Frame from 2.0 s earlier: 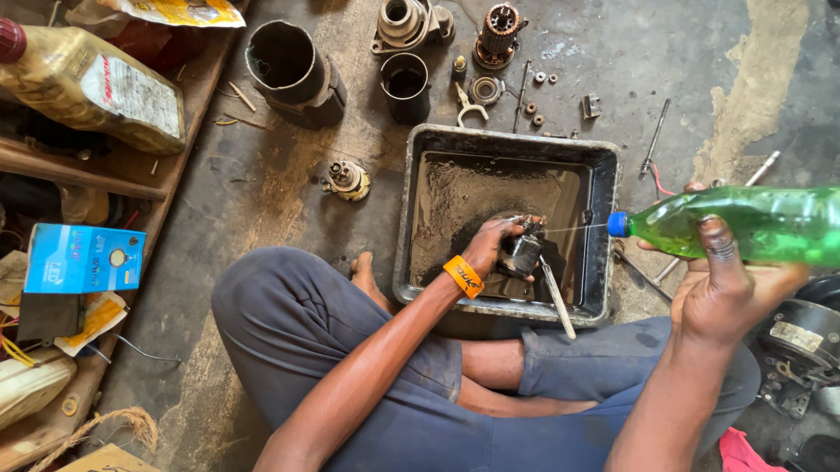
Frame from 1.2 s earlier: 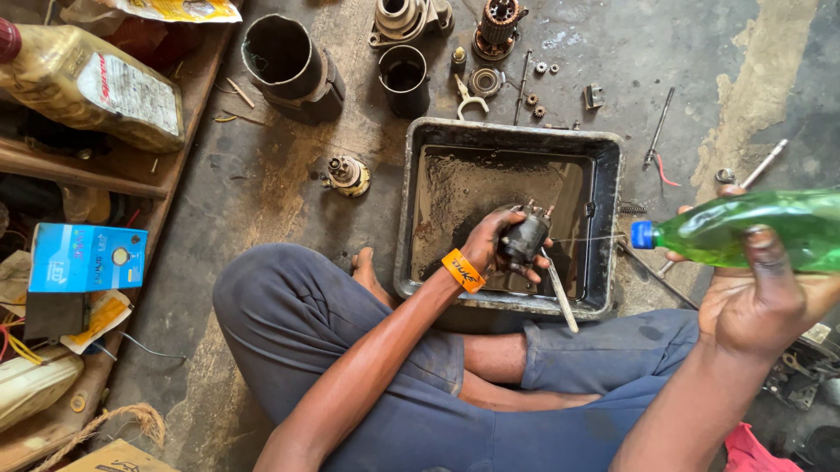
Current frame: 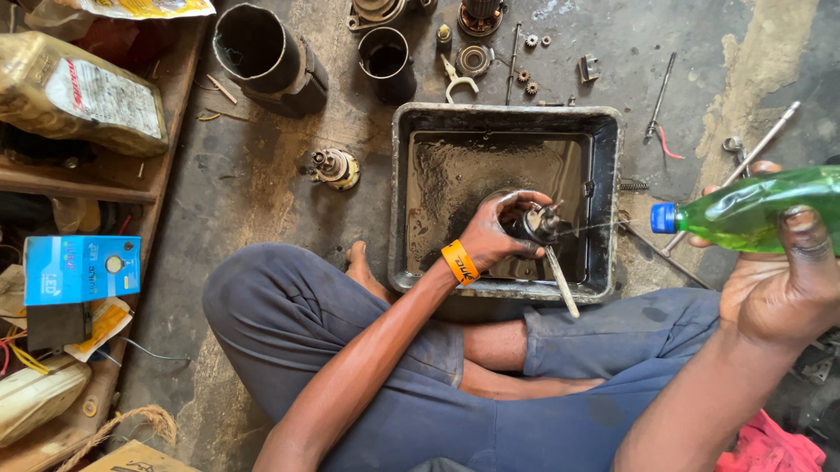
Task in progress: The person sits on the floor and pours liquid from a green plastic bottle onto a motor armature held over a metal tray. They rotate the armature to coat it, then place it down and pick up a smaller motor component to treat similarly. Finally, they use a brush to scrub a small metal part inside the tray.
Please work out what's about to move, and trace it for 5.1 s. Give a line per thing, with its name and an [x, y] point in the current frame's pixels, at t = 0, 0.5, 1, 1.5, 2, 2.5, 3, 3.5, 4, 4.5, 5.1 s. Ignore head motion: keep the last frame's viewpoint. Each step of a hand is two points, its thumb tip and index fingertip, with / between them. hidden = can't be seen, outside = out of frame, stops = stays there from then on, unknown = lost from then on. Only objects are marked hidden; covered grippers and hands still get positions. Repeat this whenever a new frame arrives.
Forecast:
green plastic bottle with blue cap: [772, 214] [748, 213] [737, 219] [740, 222] [738, 224] [741, 223] [736, 221] [743, 218] [755, 220] [766, 224] [767, 223]
black cylindrical starter solenoid: [538, 224] [536, 231] [539, 226] [528, 217] [528, 218] [532, 216] [528, 218] [523, 233] [518, 233] [518, 229] [518, 217]
left hand: [539, 258]/[546, 205] [529, 207]/[545, 225] [531, 213]/[540, 206] [542, 242]/[534, 199] [543, 241]/[538, 201] [544, 235]/[523, 198] [537, 228]/[538, 205] [523, 203]/[534, 217] [523, 224]/[524, 221] [529, 218]/[516, 208] [536, 233]/[516, 207]
right hand: [798, 222]/[764, 200] [748, 217]/[734, 196] [735, 227]/[723, 204] [747, 231]/[734, 203] [748, 234]/[724, 209] [738, 232]/[725, 211] [732, 228]/[721, 207] [744, 226]/[731, 202] [745, 223]/[737, 204] [747, 223]/[767, 205] [742, 219]/[765, 208]

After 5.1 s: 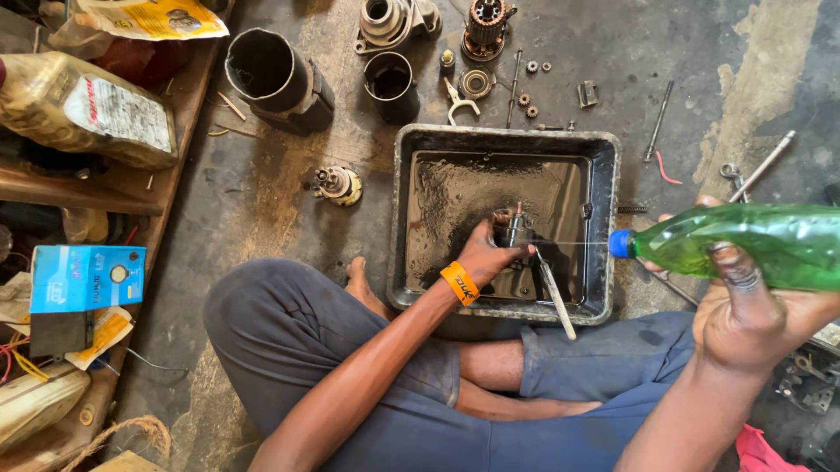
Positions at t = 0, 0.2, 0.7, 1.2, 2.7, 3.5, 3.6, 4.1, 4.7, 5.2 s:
green plastic bottle with blue cap: [745, 244] [751, 240] [755, 247] [741, 245] [722, 249] [734, 246] [731, 246] [733, 246] [738, 245] [724, 240]
left hand: [532, 249]/[514, 223] [530, 253]/[515, 227] [534, 246]/[521, 235] [529, 228]/[523, 241] [523, 214]/[527, 226] [538, 249]/[520, 219] [539, 249]/[521, 220] [530, 229]/[508, 213] [526, 227]/[513, 212] [512, 206]/[527, 224]
right hand: [721, 240]/[745, 229] [725, 243]/[762, 220] [713, 246]/[752, 228] [705, 241]/[751, 219] [700, 246]/[722, 233] [721, 248]/[722, 224] [717, 251]/[722, 224] [726, 252]/[726, 230] [722, 246]/[731, 226] [717, 247]/[722, 223]

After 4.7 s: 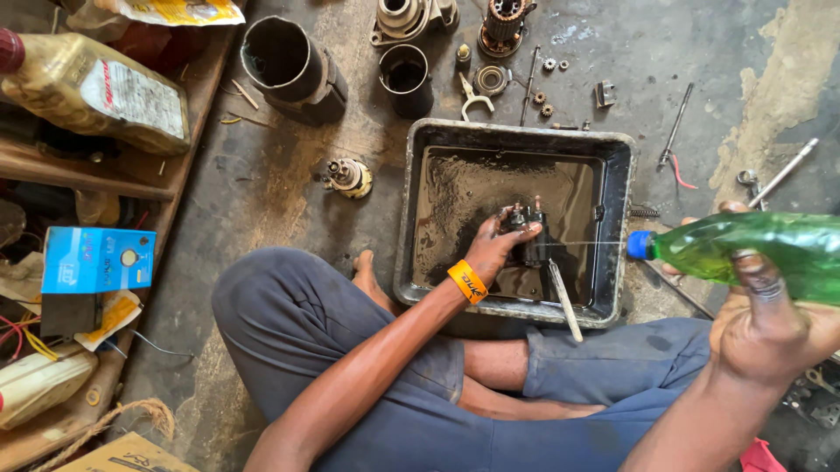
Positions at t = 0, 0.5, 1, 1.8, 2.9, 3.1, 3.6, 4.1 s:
green plastic bottle with blue cap: [759, 254] [744, 248] [746, 244] [777, 235] [781, 243] [769, 242] [771, 236] [758, 232]
left hand: [536, 227]/[523, 211] [522, 205]/[536, 224] [539, 249]/[528, 215] [536, 215]/[539, 225] [554, 264]/[554, 216] [552, 264]/[555, 216] [553, 259]/[559, 219] [554, 247]/[559, 216]
right hand: [742, 255]/[751, 234] [737, 255]/[743, 231] [740, 251]/[740, 227] [772, 237]/[797, 215] [776, 238]/[771, 214] [763, 245]/[762, 217] [754, 232]/[771, 211] [735, 232]/[787, 217]

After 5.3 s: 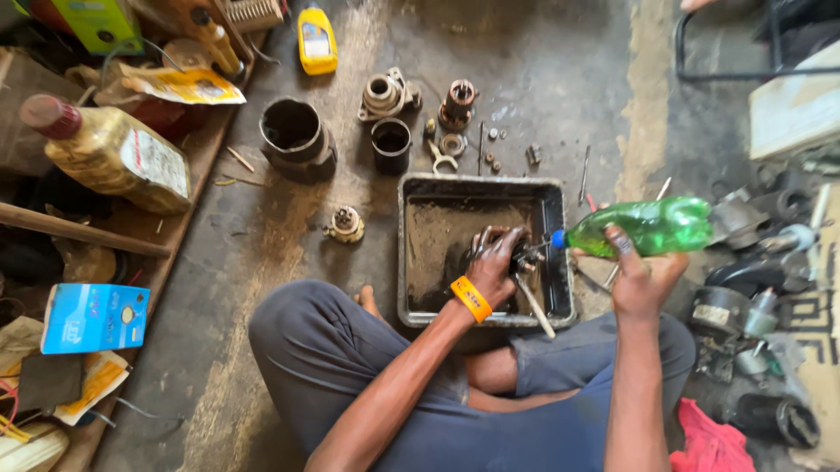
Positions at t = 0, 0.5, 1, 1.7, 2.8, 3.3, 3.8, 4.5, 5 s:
green plastic bottle with blue cap: [640, 228] [627, 243] [681, 272] [647, 243] [659, 244] [655, 242] [654, 240] [665, 239] [651, 238]
black cylindrical starter solenoid: [521, 256] [521, 251] [523, 246] [533, 257] [535, 254] [539, 254] [540, 251] [538, 247] [532, 244]
left hand: [522, 271]/[522, 229] [535, 266]/[511, 227] [541, 260]/[516, 230] [549, 277]/[538, 239] [550, 274]/[541, 239] [555, 273]/[544, 237] [558, 270]/[545, 233] [557, 264]/[543, 233] [552, 256]/[529, 228]
right hand: [613, 227]/[622, 213] [619, 235]/[622, 220] [673, 268]/[662, 244] [608, 238]/[624, 222] [623, 237]/[644, 225] [619, 239]/[632, 225] [616, 234]/[636, 220] [628, 235]/[657, 218] [618, 235]/[634, 223]

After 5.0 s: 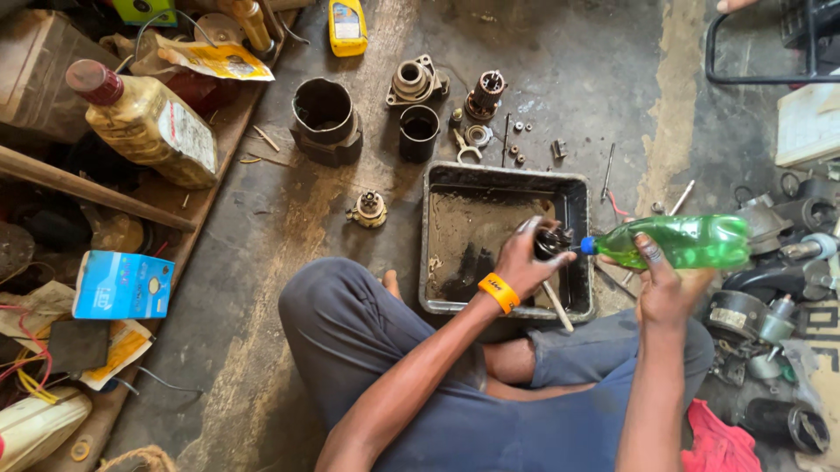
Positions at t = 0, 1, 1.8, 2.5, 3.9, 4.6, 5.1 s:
green plastic bottle with blue cap: [672, 243] [660, 236] [647, 240] [637, 242] [608, 237] [605, 239] [613, 238]
black cylindrical starter solenoid: [550, 243] [528, 248] [537, 243] stops
left hand: [570, 256]/[548, 227] [527, 223]/[530, 236] [531, 214]/[540, 237] [521, 218]/[535, 223] [524, 215]/[547, 237] [517, 214]/[535, 221] [520, 212]/[539, 233]
right hand: [641, 238]/[656, 227] [622, 233]/[641, 213] [614, 233]/[630, 212] [603, 237]/[626, 216] [577, 232]/[604, 212] [577, 237]/[594, 217] [583, 234]/[602, 215]

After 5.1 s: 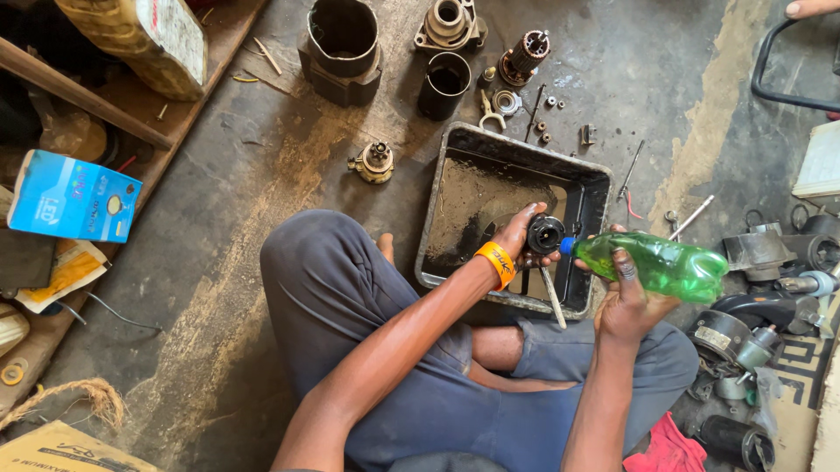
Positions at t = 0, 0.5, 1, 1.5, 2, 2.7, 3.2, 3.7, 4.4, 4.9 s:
green plastic bottle with blue cap: [650, 264] [653, 259] [649, 261] [650, 260] [655, 254] [668, 261] [674, 330] [761, 379] [760, 389] [778, 387]
black cylindrical starter solenoid: [545, 235] [545, 237] [546, 235] [546, 236] [545, 236] [545, 236] [570, 251] [551, 255] [535, 262] [534, 264]
left hand: [539, 202]/[552, 229] [539, 204]/[550, 229] [538, 202]/[551, 225] [540, 203]/[551, 229] [540, 203]/[551, 226] [544, 208]/[549, 228] [580, 282]/[568, 225] [576, 265]/[555, 237] [549, 237]/[540, 248] [544, 289]/[549, 254]
right hand: [618, 252]/[644, 235] [622, 246]/[647, 229] [620, 250]/[649, 234] [620, 245]/[653, 231] [623, 240]/[652, 222] [634, 246]/[658, 229] [684, 322]/[674, 310] [717, 357]/[756, 340] [717, 368]/[752, 342] [731, 360]/[755, 341]

